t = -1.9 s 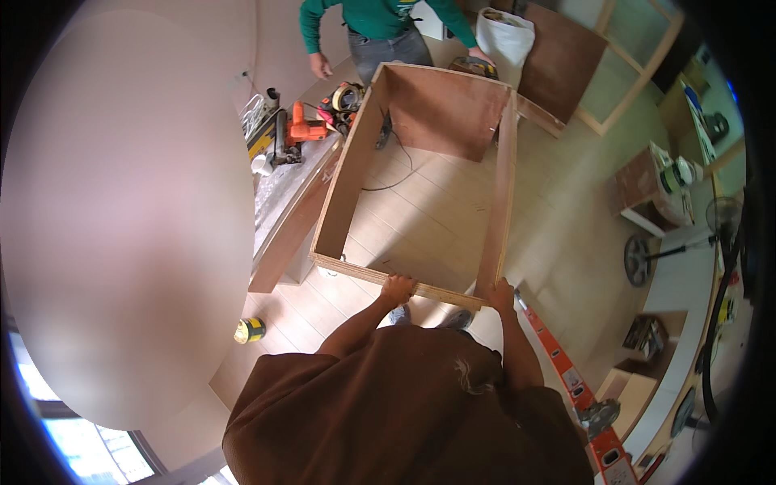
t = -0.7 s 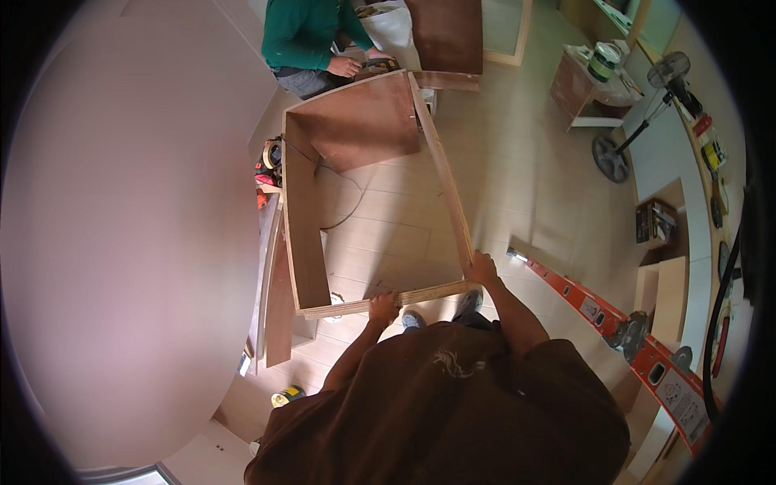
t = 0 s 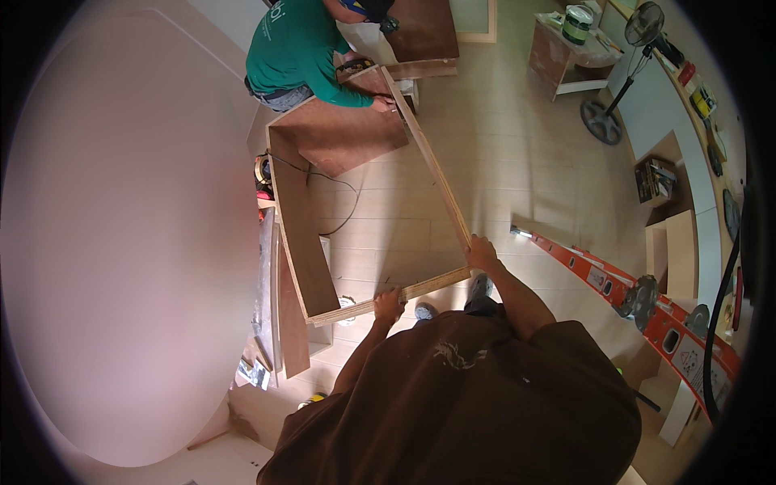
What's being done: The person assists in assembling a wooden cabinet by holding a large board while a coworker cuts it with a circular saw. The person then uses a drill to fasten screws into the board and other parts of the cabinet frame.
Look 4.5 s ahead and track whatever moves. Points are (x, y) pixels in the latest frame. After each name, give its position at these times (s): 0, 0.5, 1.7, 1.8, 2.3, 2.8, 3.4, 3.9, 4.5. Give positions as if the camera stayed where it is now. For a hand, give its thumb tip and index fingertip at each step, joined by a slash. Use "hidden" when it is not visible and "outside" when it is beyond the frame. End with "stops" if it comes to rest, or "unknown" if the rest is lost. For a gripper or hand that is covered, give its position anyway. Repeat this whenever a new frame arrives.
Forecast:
right hand: (466, 248)/(474, 241) (467, 248)/(473, 241) (467, 249)/(473, 242) (467, 250)/(473, 243) (466, 250)/(472, 243) (467, 249)/(472, 243) (465, 247)/(470, 236) (446, 202)/(453, 191) (449, 204)/(456, 202)

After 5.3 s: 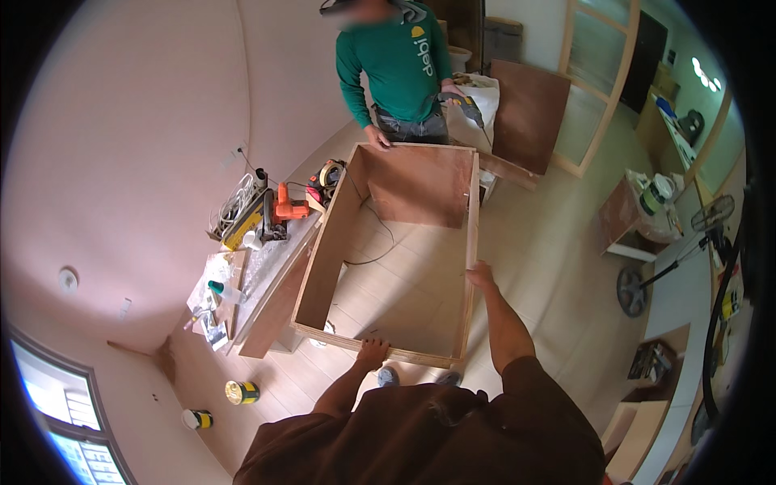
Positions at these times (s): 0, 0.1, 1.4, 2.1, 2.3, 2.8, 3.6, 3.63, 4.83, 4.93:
gray corded electric drill: (469, 109) (469, 109) (436, 137) (229, 123) (162, 197) (168, 297) (173, 295) (173, 295) (172, 299) (172, 302)
left hand: (382, 359)/(385, 345) (382, 360)/(384, 346) (386, 364)/(392, 349) (262, 239)/(249, 220) (212, 212)/(194, 182) (220, 305)/(221, 291) (211, 331)/(208, 325) (211, 332)/(208, 325) (211, 324)/(207, 323) (211, 324)/(207, 322)
right hand: (464, 272)/(470, 268) (460, 269)/(465, 266) (443, 129)/(450, 133) (281, 127)/(291, 90) (235, 183)/(219, 141) (194, 300)/(177, 288) (242, 339)/(237, 322) (242, 339)/(237, 323) (217, 352)/(217, 325) (210, 355)/(210, 323)

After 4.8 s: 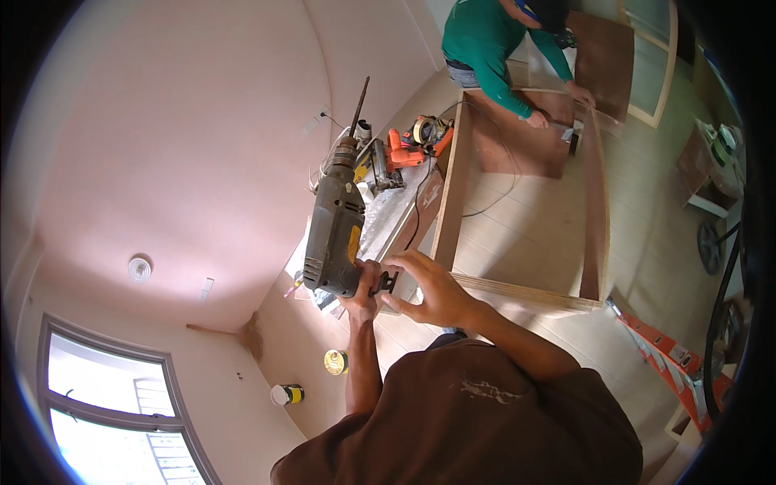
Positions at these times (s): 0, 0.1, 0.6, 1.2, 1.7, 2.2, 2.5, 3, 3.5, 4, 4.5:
gray corded electric drill: (336, 230) (335, 234) (322, 207) (539, 90) (631, 241) (515, 296) (491, 342) (491, 335) (471, 301) (460, 252) (458, 246)
left hand: (371, 266)/(366, 266) (371, 267)/(366, 264) (362, 254)/(310, 225) (416, 190)/(420, 186) (427, 128)/(428, 128) (414, 187)/(415, 184) (412, 199)/(412, 198) (433, 216)/(445, 213) (454, 253)/(474, 261) (443, 255)/(458, 261) (442, 253)/(455, 262)
right hand: (390, 298)/(391, 263) (382, 303)/(384, 259) (322, 292)/(323, 248) (521, 156)/(518, 111) (617, 249)/(643, 212) (481, 314)/(470, 326) (463, 358)/(464, 346) (456, 358)/(458, 347) (435, 333)/(448, 317) (437, 284)/(439, 279) (439, 283)/(431, 280)

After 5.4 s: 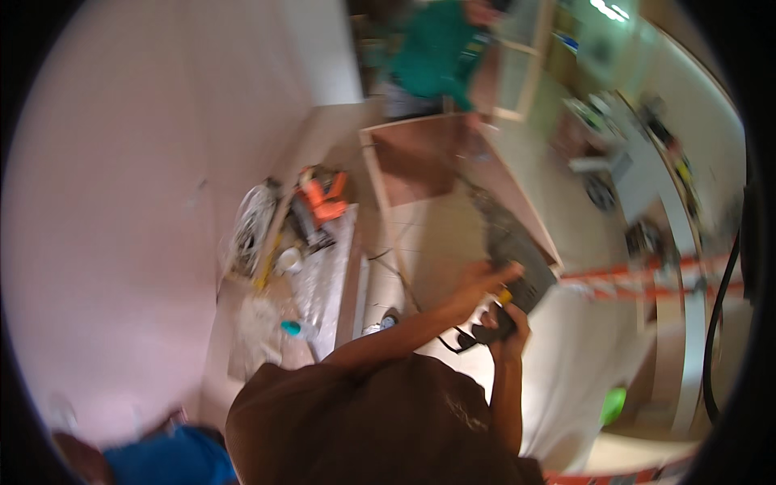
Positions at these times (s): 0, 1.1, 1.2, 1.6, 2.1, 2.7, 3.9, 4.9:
gray corded electric drill: (515, 261) (512, 262) (513, 262) (519, 264) (565, 249) (601, 248) (670, 209) (638, 219)
left hand: (515, 266)/(512, 277) (513, 277)/(513, 281) (512, 276)/(513, 280) (514, 273)/(519, 275) (567, 257)/(564, 260) (604, 257)/(600, 258) (412, 171)/(424, 169) (425, 180)/(436, 184)
right hand: (512, 303)/(501, 297) (509, 312)/(499, 297) (507, 313)/(500, 294) (507, 313)/(508, 289) (553, 284)/(551, 276) (596, 284)/(590, 272) (672, 227)/(662, 235) (635, 234)/(632, 235)

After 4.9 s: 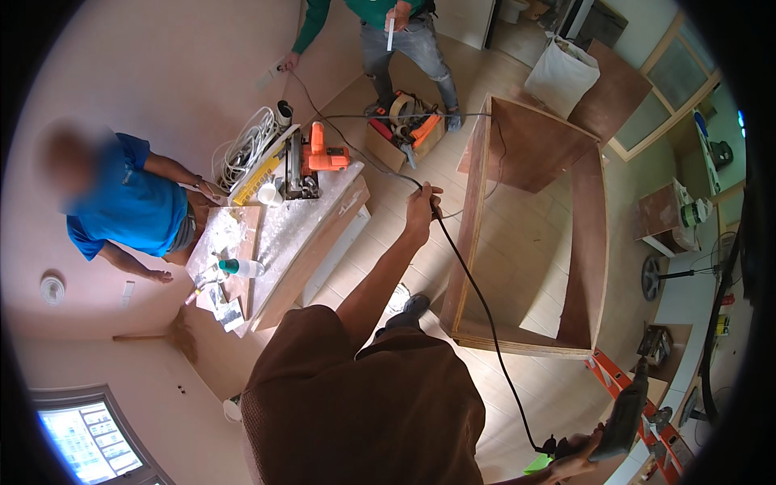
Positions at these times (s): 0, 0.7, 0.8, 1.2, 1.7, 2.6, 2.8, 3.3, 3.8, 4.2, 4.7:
gray corded electric drill: (622, 418) (614, 421) (607, 428) (571, 438) (539, 421) (526, 382) (529, 376) stops
left hand: (427, 183)/(441, 194) (408, 190)/(409, 197) (404, 200)/(402, 206) (380, 232)/(379, 236) (546, 334)/(557, 317) (548, 297)/(547, 277) stops
right hand: (601, 432)/(602, 424) (595, 436)/(595, 428) (585, 443)/(584, 434) (553, 450)/(555, 438) (528, 432)/(526, 421) (517, 397)/(515, 384) (520, 391)/(517, 378) stops

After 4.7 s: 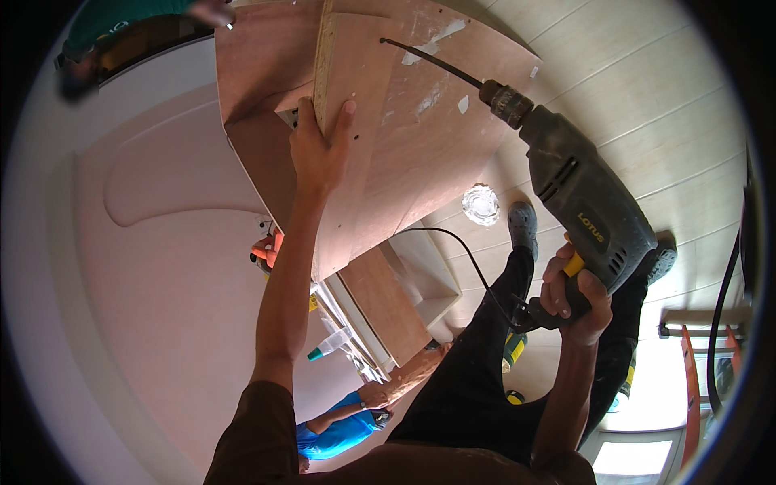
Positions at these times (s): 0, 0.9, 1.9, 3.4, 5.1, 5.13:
gray corded electric drill: (587, 198) (580, 206) (626, 192) (606, 100) (581, 202) (581, 202)
right hand: (589, 277)/(562, 244) (582, 286)/(554, 254) (617, 260)/(585, 223) (623, 171)/(598, 170) (591, 271)/(564, 255) (590, 271)/(563, 255)

